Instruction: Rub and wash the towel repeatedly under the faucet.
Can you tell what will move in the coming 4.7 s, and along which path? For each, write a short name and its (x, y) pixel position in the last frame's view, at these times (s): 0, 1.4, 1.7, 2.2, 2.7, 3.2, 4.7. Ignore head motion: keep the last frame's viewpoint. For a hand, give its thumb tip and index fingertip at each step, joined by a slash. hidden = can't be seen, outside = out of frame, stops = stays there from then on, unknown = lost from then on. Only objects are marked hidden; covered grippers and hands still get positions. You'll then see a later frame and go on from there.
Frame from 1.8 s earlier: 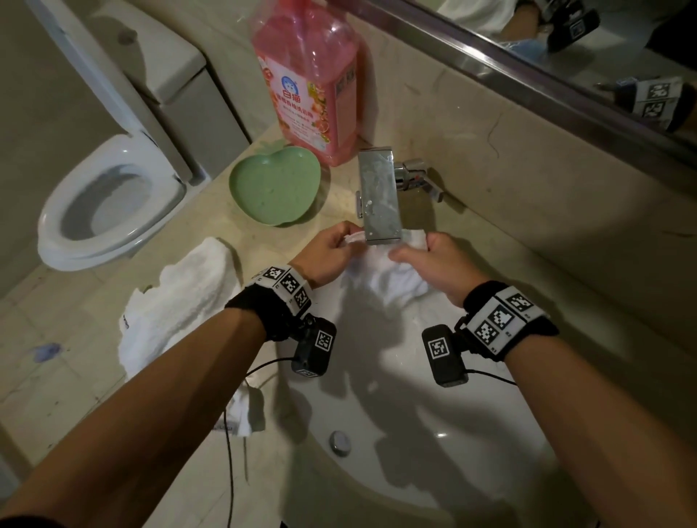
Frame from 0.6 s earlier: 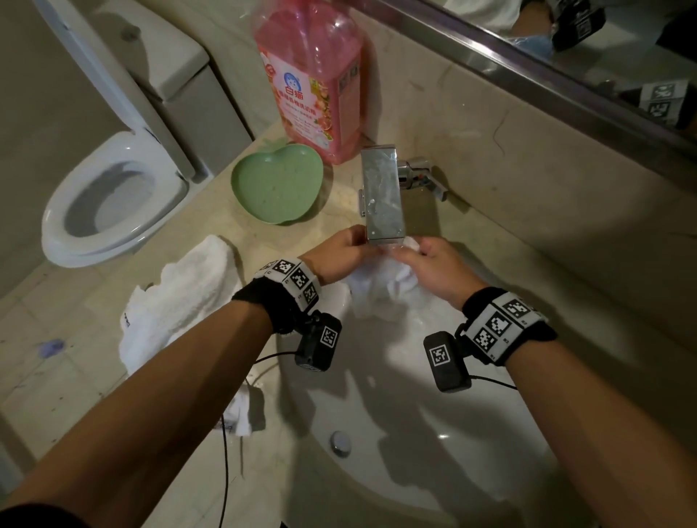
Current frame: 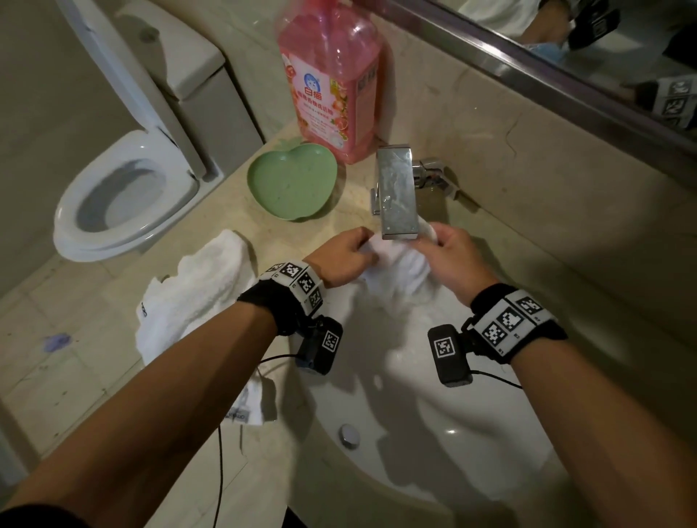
small white towel with red flower logo: (397, 270) (400, 279) (376, 267) (399, 263) (405, 278) (390, 278) (356, 269)
left hand: (372, 251)/(378, 248) (377, 236)/(376, 254) (363, 251)/(366, 257) (383, 255)/(394, 259) (367, 259)/(380, 253) (357, 238)/(355, 234) (337, 213)/(335, 232)
right hand: (405, 235)/(401, 238) (407, 266)/(420, 275) (385, 259)/(383, 255) (399, 281)/(398, 258) (433, 261)/(410, 257) (445, 257)/(435, 256) (379, 241)/(377, 251)

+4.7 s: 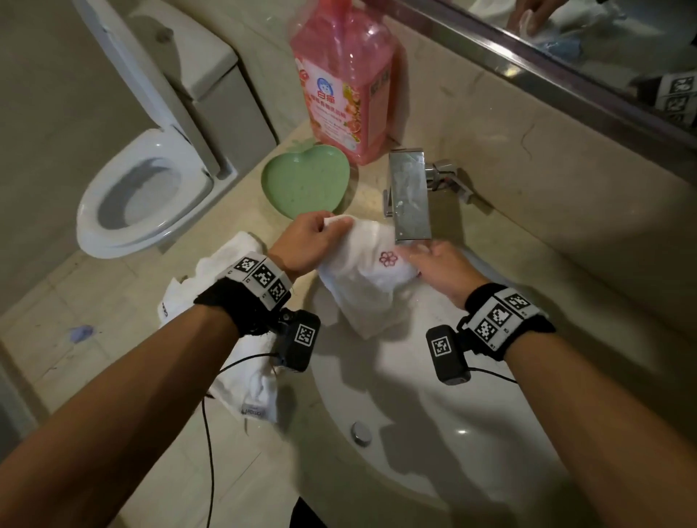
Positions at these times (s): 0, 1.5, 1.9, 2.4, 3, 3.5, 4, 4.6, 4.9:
small white towel with red flower logo: (368, 272) (385, 287) (426, 267) (399, 270) (377, 270) (424, 278) (390, 265) (423, 271) (416, 270)
left hand: (349, 217)/(347, 235) (369, 262)/(355, 249) (396, 251)/(394, 241) (368, 262)/(372, 245) (349, 242)/(347, 251) (398, 242)/(398, 237) (361, 256)/(364, 254) (414, 284)/(410, 255) (393, 276)/(397, 258)
right hand: (391, 245)/(389, 253) (408, 297)/(406, 273) (452, 250)/(459, 247) (427, 261)/(422, 253) (405, 246)/(407, 250) (435, 277)/(446, 256) (398, 281)/(406, 257) (425, 267)/(431, 245) (419, 297)/(421, 265)

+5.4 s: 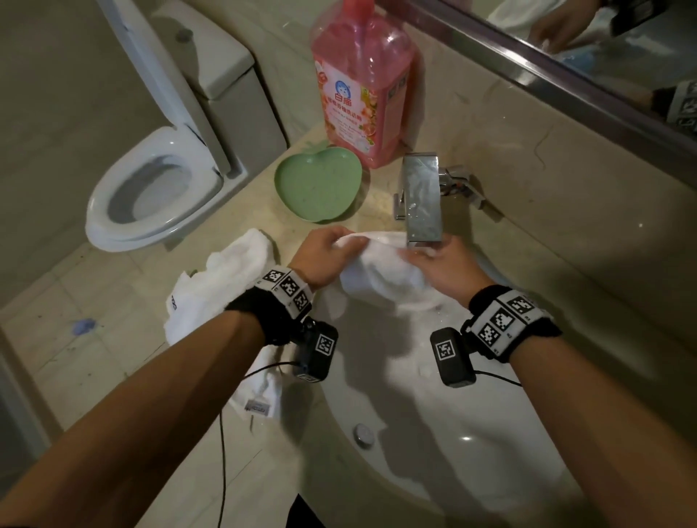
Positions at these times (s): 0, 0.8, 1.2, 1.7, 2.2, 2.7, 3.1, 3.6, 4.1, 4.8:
small white towel with red flower logo: (386, 271) (430, 279) (394, 277) (394, 281) (431, 276) (386, 270) (410, 284) (416, 277) (381, 273) (424, 274)
left hand: (364, 238)/(359, 247) (412, 289)/(404, 283) (387, 254)/(376, 260) (374, 259)/(359, 274) (404, 238)/(401, 260) (375, 273)/(367, 264) (392, 269)/(367, 247) (393, 253)/(385, 248) (357, 259)/(353, 251) (390, 258)/(402, 235)
right hand: (399, 252)/(400, 251) (450, 235)/(445, 255) (409, 266)/(412, 268) (410, 270)/(408, 268) (463, 240)/(460, 249) (403, 285)/(398, 275) (431, 266)/(434, 270) (439, 273)/(451, 265) (401, 261)/(404, 265) (466, 265)/(451, 257)

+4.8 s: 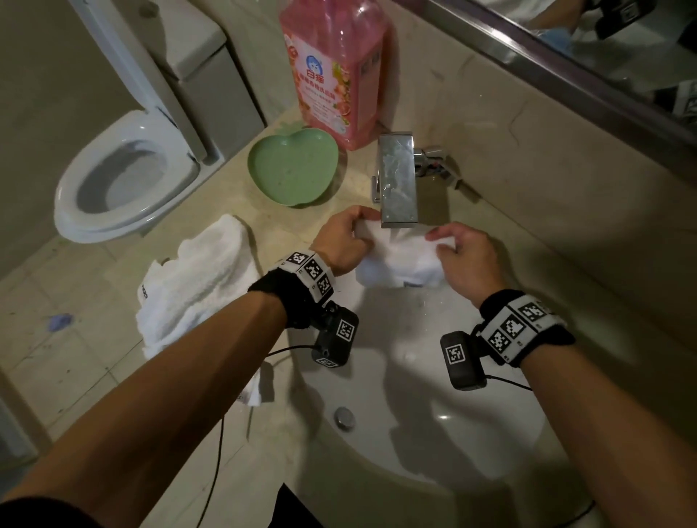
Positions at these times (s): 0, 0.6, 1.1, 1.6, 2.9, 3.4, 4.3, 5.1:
small white towel with red flower logo: (402, 257) (362, 258) (397, 257) (384, 259) (391, 254) (390, 244) (387, 264) (377, 251)
left hand: (368, 242)/(379, 218) (329, 250)/(331, 219) (375, 241)/(362, 237) (366, 276)/(367, 237) (377, 258)/(366, 251) (396, 255)/(394, 230) (381, 275)/(364, 248) (375, 234)/(364, 239)
right hand: (444, 247)/(429, 240) (385, 257)/(389, 237) (419, 245)/(423, 246) (401, 259)/(392, 238) (403, 256)/(404, 254) (389, 251)/(388, 233) (391, 267)/(393, 259) (378, 262)/(383, 244)

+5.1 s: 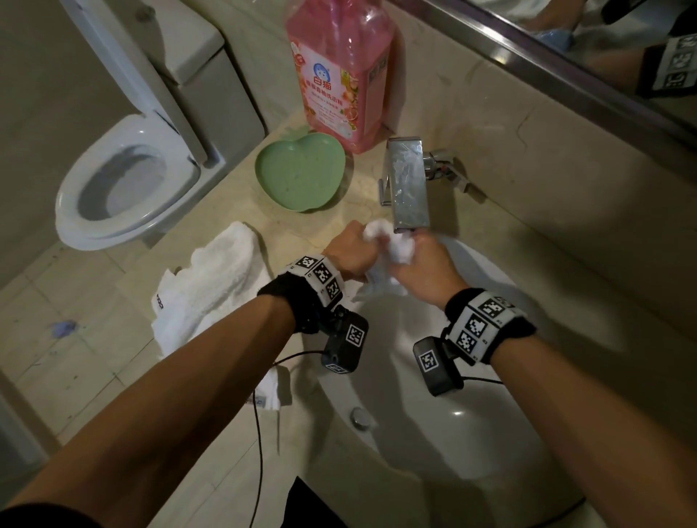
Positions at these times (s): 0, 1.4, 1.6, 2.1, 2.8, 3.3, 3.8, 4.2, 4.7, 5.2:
small white towel with red flower logo: (387, 254) (404, 255) (404, 254) (402, 251) (407, 256) (403, 261) (396, 265) (401, 261) (383, 261) (406, 252)
left hand: (385, 237)/(373, 242) (394, 251)/(394, 239) (402, 261)/(403, 242) (413, 266)/(408, 242) (402, 246)/(389, 248) (377, 254)/(377, 237) (371, 267)/(372, 267) (387, 271)/(385, 248) (373, 270)/(378, 260) (387, 267)/(389, 252)
right hand: (389, 265)/(392, 247) (397, 264)/(404, 252) (395, 269)/(408, 261) (411, 260)/(391, 241) (416, 252)/(427, 255) (431, 254)/(427, 232) (433, 259)/(409, 260) (415, 273)/(404, 253) (399, 263)/(397, 254) (402, 272)/(396, 249)

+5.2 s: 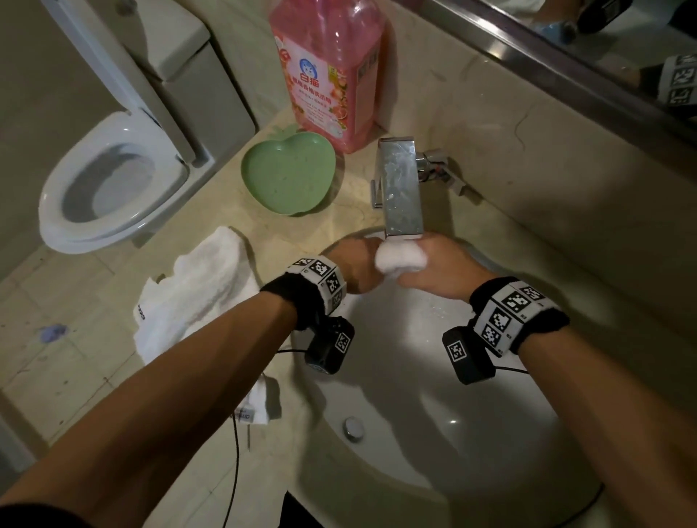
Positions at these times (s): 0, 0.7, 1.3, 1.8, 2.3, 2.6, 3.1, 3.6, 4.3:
small white towel with red flower logo: (400, 257) (398, 261) (401, 257) (368, 261) (385, 260) (400, 276) (408, 266) (387, 256) (400, 267)
left hand: (380, 272)/(382, 256) (392, 259)/(388, 247) (403, 266)/(403, 238) (369, 262)/(353, 246) (384, 270)/(389, 265) (378, 261)/(387, 248) (390, 243)/(398, 238) (378, 245)/(378, 233) (388, 257)/(391, 232)
right hand: (396, 278)/(389, 254) (391, 274)/(405, 274) (389, 278)/(389, 255) (376, 270)/(379, 265) (384, 275)/(381, 264) (429, 275)/(416, 272) (425, 258)/(431, 257) (377, 266)/(382, 249) (393, 271)/(406, 263)

